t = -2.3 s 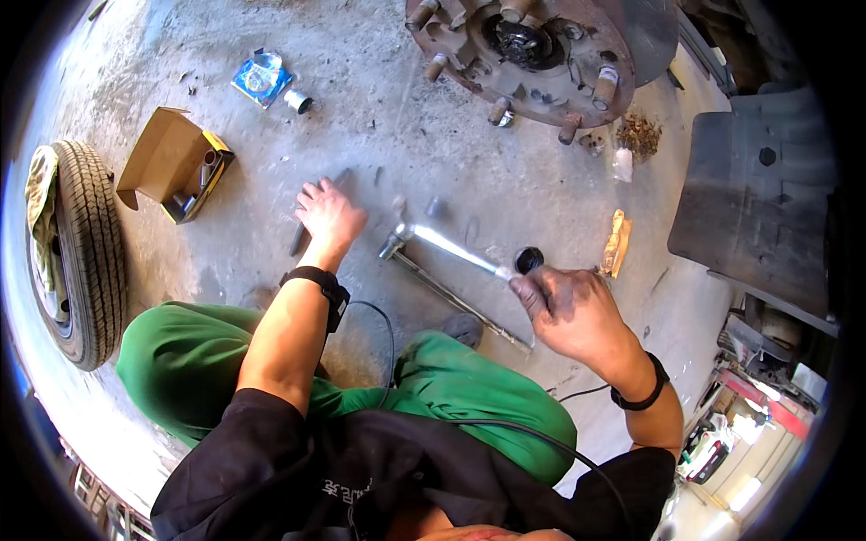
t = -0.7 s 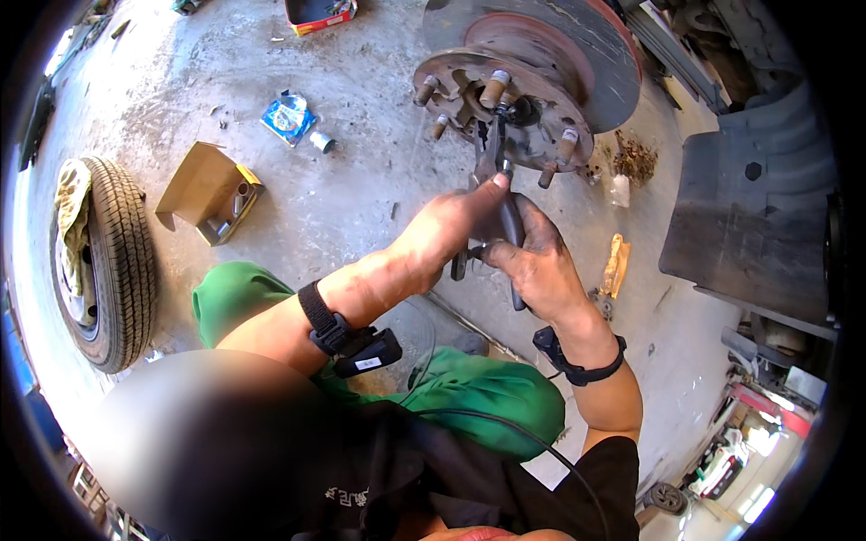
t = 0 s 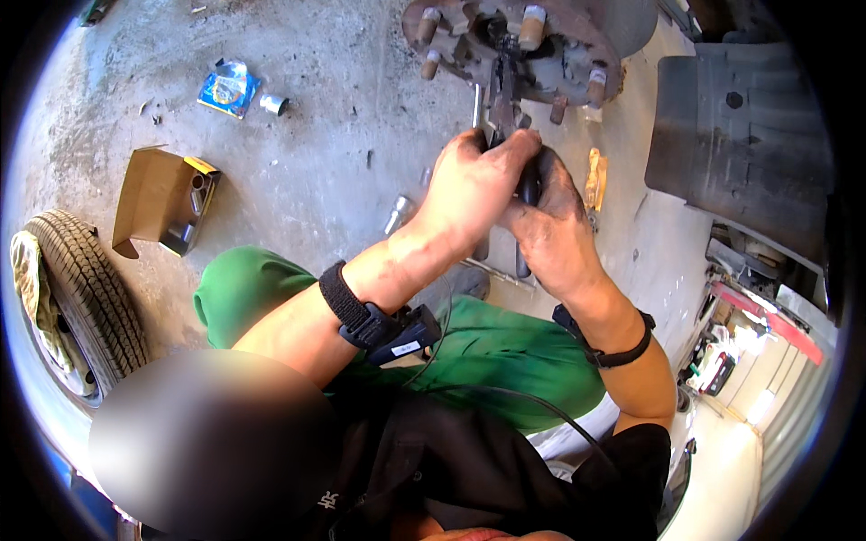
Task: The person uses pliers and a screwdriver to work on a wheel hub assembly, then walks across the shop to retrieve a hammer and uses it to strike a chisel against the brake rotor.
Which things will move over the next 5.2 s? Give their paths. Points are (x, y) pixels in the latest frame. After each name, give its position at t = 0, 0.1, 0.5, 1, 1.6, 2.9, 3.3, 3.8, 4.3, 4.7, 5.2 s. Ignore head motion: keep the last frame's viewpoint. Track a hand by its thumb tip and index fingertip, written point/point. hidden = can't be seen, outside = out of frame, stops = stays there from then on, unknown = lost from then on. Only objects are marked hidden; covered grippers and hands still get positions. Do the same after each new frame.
black-handled pliers: (506, 135) (507, 142) (508, 136) (511, 146) (516, 149) (512, 142) (519, 152) (486, 178) (505, 186) (510, 226) (561, 158)
left hand: (528, 141)/(522, 155) (533, 143)/(523, 152) (535, 146)/(525, 159) (526, 137)/(530, 162) (537, 130)/(552, 150) (533, 135)/(520, 163) (549, 124)/(547, 135) (512, 157)/(515, 174) (515, 301)/(462, 303) (546, 333)/(468, 338) (539, 369)/(459, 357)
right hand: (503, 205)/(506, 168) (501, 207)/(504, 175) (505, 205)/(491, 206) (497, 198)/(485, 196) (509, 198)/(498, 194) (517, 227)/(493, 209) (539, 237)/(492, 197) (500, 263)/(465, 241) (553, 215)/(543, 184) (563, 250)/(554, 214) (603, 224)/(591, 186)

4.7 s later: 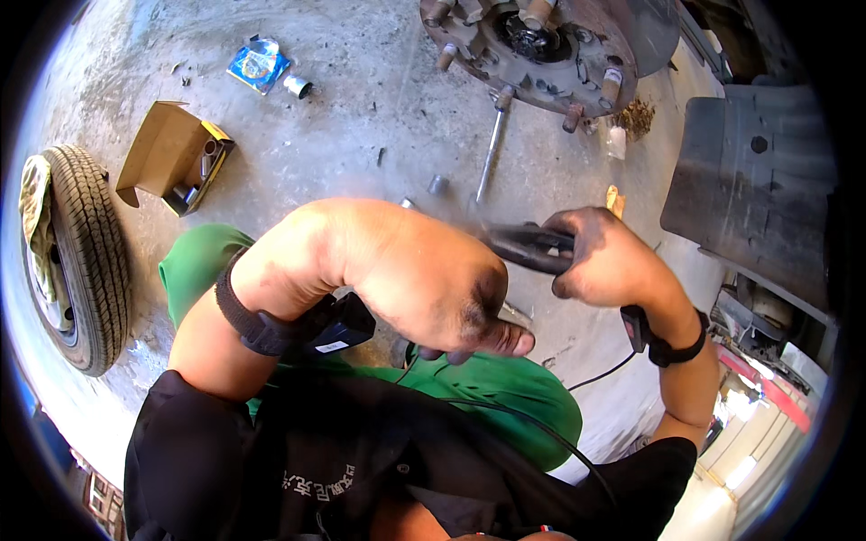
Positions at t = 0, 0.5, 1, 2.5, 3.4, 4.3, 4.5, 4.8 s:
black-handled pliers: (511, 241) (574, 176) (542, 249) (462, 159) (471, 171) (435, 153) (411, 92) (409, 106)
left hand: (526, 353)/(438, 344) (510, 390)/(422, 361) (527, 362)/(431, 358) outside outside outside outside outside
right hand: (564, 273)/(559, 235) (611, 251)/(603, 210) (604, 277)/(599, 235) (459, 243)/(449, 220) (469, 265)/(467, 263) (363, 108)/(370, 133) (324, 59)/(349, 73) (333, 23)/(349, 41)

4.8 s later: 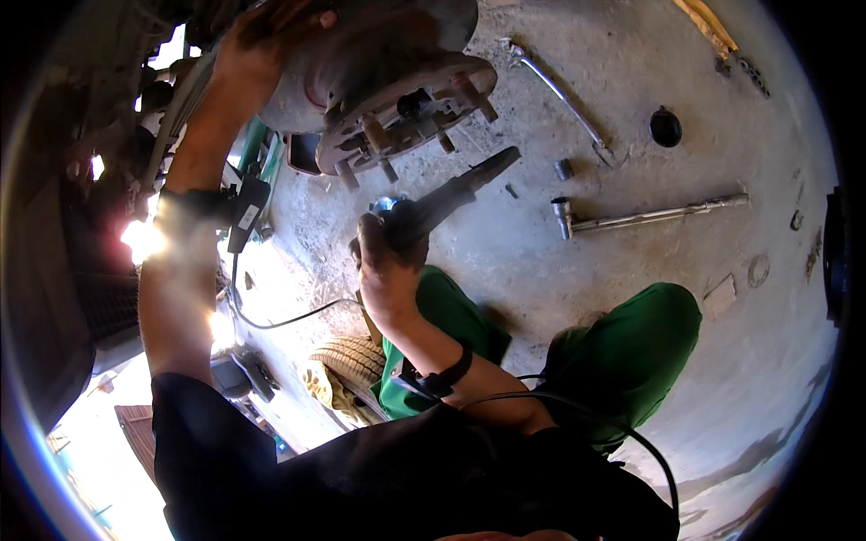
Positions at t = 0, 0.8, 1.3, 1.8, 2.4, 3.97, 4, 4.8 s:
black-handled pliers: (447, 199) (375, 162) (391, 181) (408, 176) (382, 166) (378, 162) (371, 158) (458, 178)
left hand: (267, 39)/(307, 16) outside outside (307, 3)/outside (402, 95)/(398, 22) (390, 93)/(373, 15) (390, 93)/(373, 15) (377, 94)/(356, 19)
right hand: (361, 224)/(376, 223) (339, 191)/(342, 193) (320, 231)/(330, 222) (341, 221)/(347, 217) (345, 207)/(364, 190) (361, 190)/(396, 170) (346, 189)/(381, 158) (396, 201)/(413, 201)

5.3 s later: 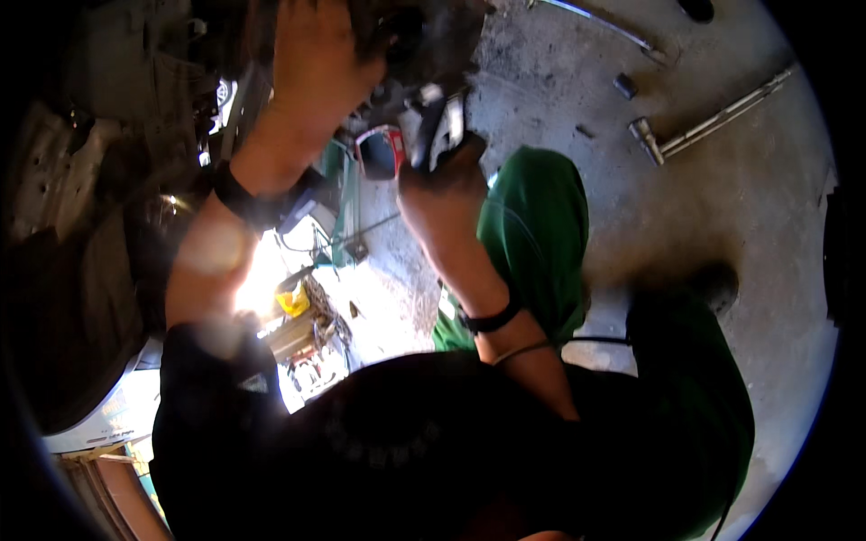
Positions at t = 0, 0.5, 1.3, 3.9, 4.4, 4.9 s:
black-handled pliers: (444, 115) (468, 106) (702, 99) stops
round black grease cap: (695, 8) (695, 8) (695, 8) hidden (395, 90) (406, 52)
left hand: (363, 44)/outside (384, 30)/outside (275, 2)/outside unknown
right hand: (420, 157)/(445, 135) (442, 155)/(457, 138) (699, 38)/outside (416, 59)/(424, 6) (383, 80)/(428, 10) (397, 80)/(435, 15)

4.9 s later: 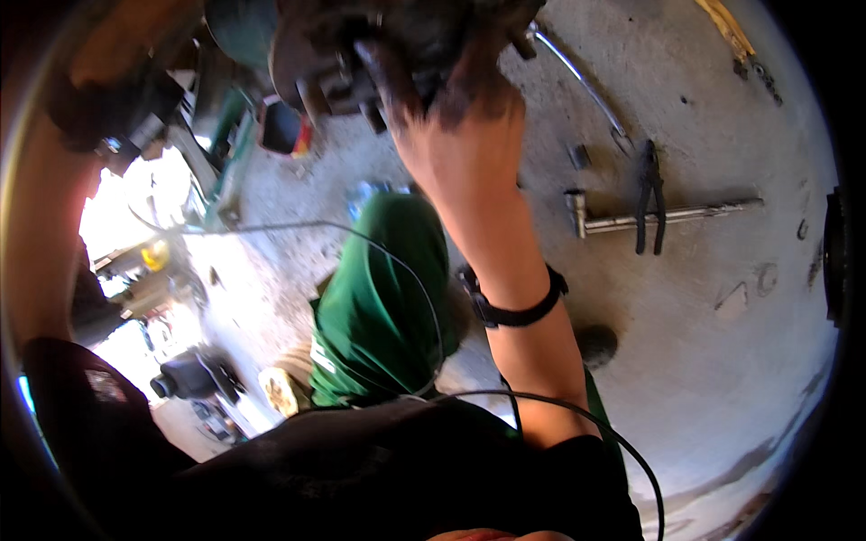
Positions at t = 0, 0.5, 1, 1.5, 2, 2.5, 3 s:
round black grease cap: (426, 47) (411, 30) (414, 29) (420, 29) (418, 29) (419, 28) (425, 34)
right hand: (380, 68)/(475, 18) (382, 73)/(476, 29) (385, 66)/(394, 46) (381, 53)/(469, 30) (382, 59)/(469, 28) (380, 63)/(476, 19) (385, 61)/(401, 27)

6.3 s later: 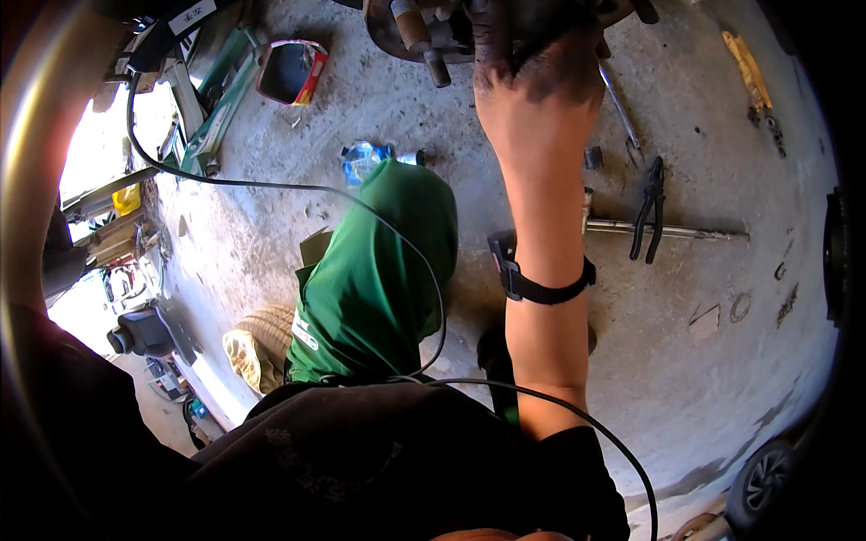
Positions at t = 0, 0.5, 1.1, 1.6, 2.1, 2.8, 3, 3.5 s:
round black grease cap: (539, 20) (517, 12) (492, 5) (500, 11) (511, 23) stops
right hand: outside outside (484, 11)/outside (508, 11)/(530, 9) (498, 20)/(530, 31) (503, 27)/(541, 17) (495, 39)/(529, 29) (523, 28)/(500, 47)

